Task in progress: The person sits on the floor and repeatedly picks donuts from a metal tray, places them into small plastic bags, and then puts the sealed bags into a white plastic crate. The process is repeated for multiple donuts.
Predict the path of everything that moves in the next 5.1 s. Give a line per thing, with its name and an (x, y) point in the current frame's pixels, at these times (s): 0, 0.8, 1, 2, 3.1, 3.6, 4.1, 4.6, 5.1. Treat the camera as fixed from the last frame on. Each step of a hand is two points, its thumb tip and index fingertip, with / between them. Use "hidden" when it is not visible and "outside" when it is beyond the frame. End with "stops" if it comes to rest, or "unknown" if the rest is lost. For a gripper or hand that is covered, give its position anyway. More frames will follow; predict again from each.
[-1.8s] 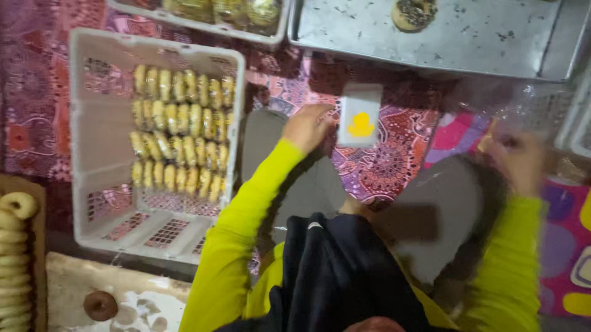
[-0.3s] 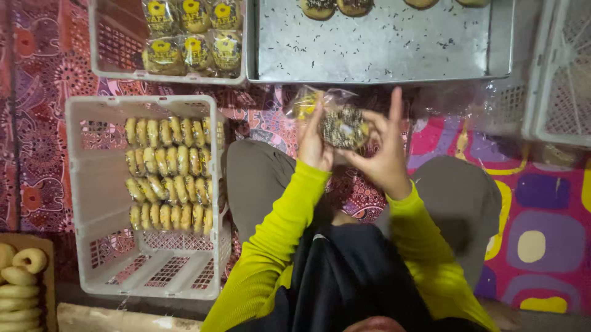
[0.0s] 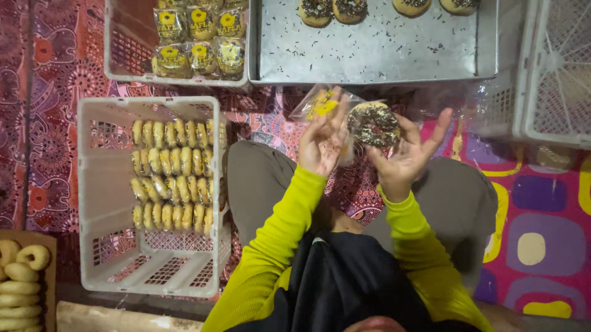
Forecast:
chocolate sprinkle donut: (373, 124) (349, 138) (361, 171) (269, 175) (378, 123) stops
chocolate sprinkle donut: (350, 9) (350, 9) (350, 9) (350, 9) (350, 9) (350, 9) (350, 9) (342, 123) (342, 134)
clear bag with yellow logo: (321, 107) (345, 126) (359, 168) (269, 175) (379, 122) stops
clear bag with yellow logo: hidden hidden hidden (336, 147) (339, 170) (332, 180) (249, 111) (304, 102) (338, 128)
left hand: (325, 118)/(333, 93) (348, 139)/(333, 117) (349, 147)/(356, 142) (260, 192)/(258, 188) (315, 146)/(323, 136) (321, 143)/(336, 141) (251, 114)/(261, 105) (286, 100)/(306, 90) (326, 127)/(334, 120)
right hand: (368, 150)/(446, 117) (358, 138)/(363, 121) (373, 150)/(368, 136) (288, 182)/(290, 181) (337, 166)/(336, 156) (325, 172)/(328, 158) (333, 47)/(355, 20) (345, 138)/(390, 80) (340, 154)/(371, 120)

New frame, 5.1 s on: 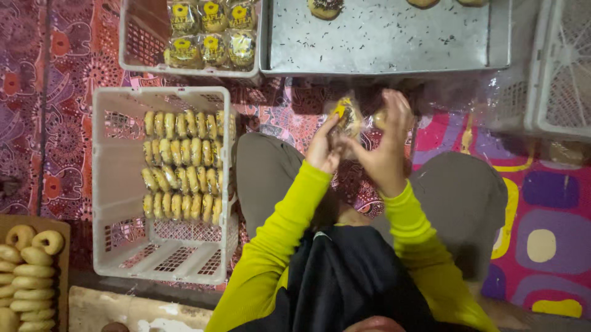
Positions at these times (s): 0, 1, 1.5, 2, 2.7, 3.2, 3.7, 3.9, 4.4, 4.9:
chocolate sprinkle donut: (349, 122) (343, 193) (287, 170) (399, 114) stops
chocolate sprinkle donut: (325, 7) (325, 7) (325, 7) (325, 7) (325, 7) (328, 110) (321, 128) (349, 160) (323, 159) (302, 159)
clear bag with yellow logo: (345, 115) (343, 193) (287, 170) (398, 115) stops
clear bag with yellow logo: hidden (344, 131) (344, 131) (349, 136) (268, 109) (290, 96) (317, 121) (347, 155) (323, 156) (304, 156)
left hand: (334, 115)/(341, 108) (328, 153)/(344, 147) (282, 184)/(280, 178) (340, 151)/(330, 116) (260, 109)/(276, 98) (276, 99)/(290, 86) (320, 123)/(326, 115) (338, 148)/(341, 135) (355, 206)/(364, 207) (287, 167)/(284, 169)
right hand: (345, 137)/(377, 103) (348, 164)/(343, 161) (305, 174)/(309, 167) (358, 118)/(359, 114) (325, 73)/(342, 38) (327, 118)/(372, 53) (340, 140)/(357, 109) (356, 138)/(354, 129) (376, 203)/(363, 173) (324, 161)/(319, 157)

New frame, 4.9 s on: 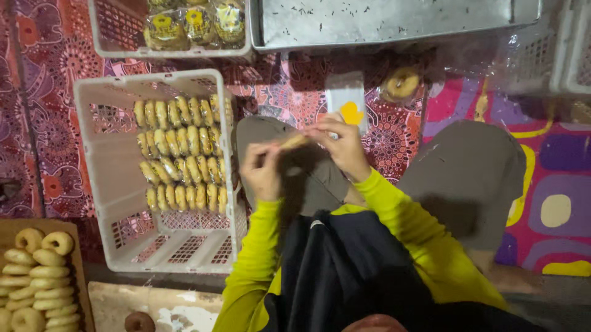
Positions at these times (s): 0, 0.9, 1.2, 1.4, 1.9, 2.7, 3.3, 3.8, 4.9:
chocolate sprinkle donut: hidden (348, 126) (178, 218) (203, 229) (236, 222) (226, 231) stops
chocolate sprinkle donut: (402, 83) (347, 117) (162, 217) (192, 225) (228, 230) (216, 232) stops
chocolate sprinkle donut: (294, 142) (345, 106) (153, 215) (185, 221) hidden hidden hidden hidden hidden
chocolate sprinkle donut: outside outside outside outside outside outside outside (373, 81) (358, 206)
clear bag with yellow logo: hidden (349, 124) (172, 218) (198, 230) (231, 222) hidden hidden hidden (225, 232)
clear bag with yellow logo: (402, 83) (347, 117) (162, 217) (192, 225) (228, 230) (216, 232) stops
clear bag with yellow logo: (294, 142) (346, 104) (149, 215) (181, 222) hidden hidden hidden hidden hidden
clear bag with yellow logo: hidden hidden (338, 117) (338, 117) (338, 117) (348, 128) (302, 92) (353, 64) (358, 204)
left hand: (279, 152)/(276, 154) (342, 127)/(327, 106) (195, 220)/(132, 206) (209, 232)/(164, 216) (223, 221)/(216, 214) (338, 129)/(326, 95) (297, 86)/(312, 77) (327, 62)/(350, 54) (367, 185)/(375, 176)
right hand: (317, 142)/(312, 139) (368, 123)/(366, 102) (348, 135)/(344, 117) (348, 141)/(343, 125) (386, 131)/(379, 123) (334, 108)/(338, 107) (393, 6)/outside (374, 102)/(441, 38) (405, 150)/(410, 125)

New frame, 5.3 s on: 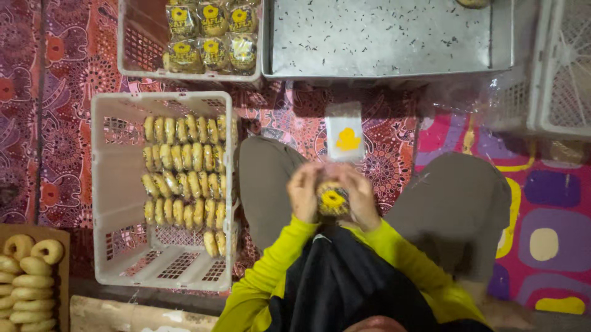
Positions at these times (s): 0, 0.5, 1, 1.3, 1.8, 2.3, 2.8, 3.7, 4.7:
chocolate sprinkle donut: (332, 198) (285, 188) (312, 156) (393, 109) (403, 108) (403, 108) hidden hidden hidden
chocolate sprinkle donut: (474, 3) (474, 3) (474, 3) (474, 3) (474, 3) (420, 58) (363, 116) (335, 201) (382, 122)
clear bag with yellow logo: (332, 198) (282, 187) (311, 154) (393, 107) (403, 108) (403, 108) hidden hidden hidden
clear bag with yellow logo: (347, 137) (347, 137) (347, 137) (347, 137) (348, 134) (344, 71) (344, 94) (338, 204) (383, 120)
left hand: (308, 163)/(318, 162) (266, 177)/(268, 177) (300, 183)/(292, 167) (343, 146)/(330, 113) (342, 121)/(328, 99) (328, 59)/(352, 51) (354, 90)/(356, 80) (331, 197)/(337, 194) (333, 154)/(324, 129)
right hand: (340, 167)/(330, 166) (289, 157)/(282, 162) (334, 156)/(336, 147) (379, 117)/(383, 109) (344, 138)/(341, 131) unknown

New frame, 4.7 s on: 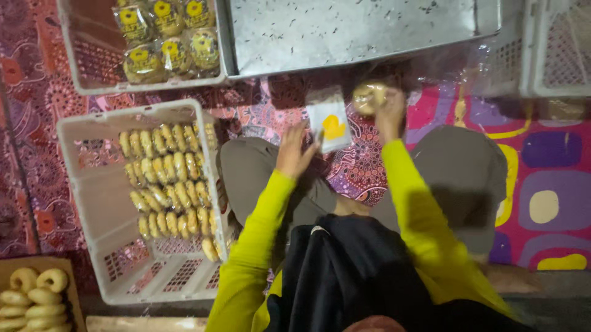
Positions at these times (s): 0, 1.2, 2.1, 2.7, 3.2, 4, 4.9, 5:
chocolate sprinkle donut: hidden hidden hidden hidden hidden (337, 143) (207, 230) (194, 238)
chocolate sprinkle donut: (369, 98) hidden (376, 106) (376, 106) (376, 106) (326, 138) (194, 234) (183, 242)
chocolate sprinkle donut: hidden outside (315, 161) (335, 241) (247, 174) (322, 129) (182, 233) (170, 241)
clear bag with yellow logo: hidden hidden hidden hidden hidden (337, 143) (207, 230) (194, 238)
clear bag with yellow logo: (369, 98) hidden (376, 106) (376, 106) (376, 106) (326, 138) (194, 234) (183, 242)
clear bag with yellow logo: (331, 125) (215, 83) (321, 148) (338, 232) (248, 173) (324, 127) (183, 232) (170, 241)
left hand: (320, 145)/(306, 118) (202, 84)/(223, 65) (326, 141)/(294, 114) (325, 203)/(342, 190) (239, 193)/(237, 190) (349, 138)/(313, 113) (200, 210)/(169, 205) (237, 173)/(208, 158)
right hand: (370, 98)/(386, 90) outside (330, 135)/(326, 131) (353, 218)/(329, 184) (270, 178)/(270, 177) (350, 142)/(348, 114) (394, 156)/(389, 143) (388, 139)/(386, 124)

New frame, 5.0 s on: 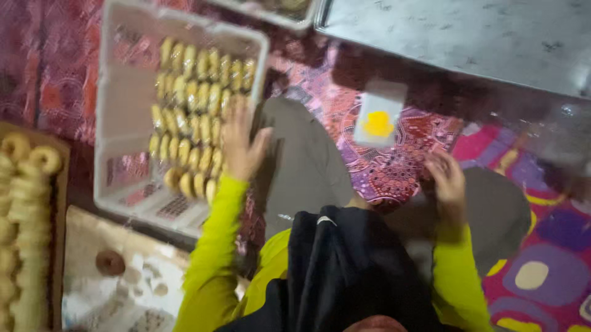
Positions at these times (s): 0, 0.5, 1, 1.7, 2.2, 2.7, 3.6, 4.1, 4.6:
chocolate sprinkle donut: hidden outside outside (437, 62) (377, 146) (394, 164) (345, 193) (350, 150) (433, 120)
clear bag with yellow logo: (378, 122) (376, 127) (286, 78) (220, 25) (375, 116) (398, 178) (346, 196) (350, 150) (433, 120)
left hand: (268, 134)/(247, 108) (365, 128)/(364, 94) (267, 53)/(280, 47) (196, 13)/(207, 2) (371, 118)/(382, 96) (399, 180)/(392, 148) (333, 168)/(335, 170) (326, 178)/(323, 158) (367, 140)/(366, 101)
right hand: (430, 162)/(433, 147) (364, 109)/(371, 110) outside (460, 70)/(448, 47) (400, 150)/(393, 128) (418, 171)/(414, 165) (368, 162)/(356, 164) (366, 152)/(373, 139) (366, 112)/(370, 113)

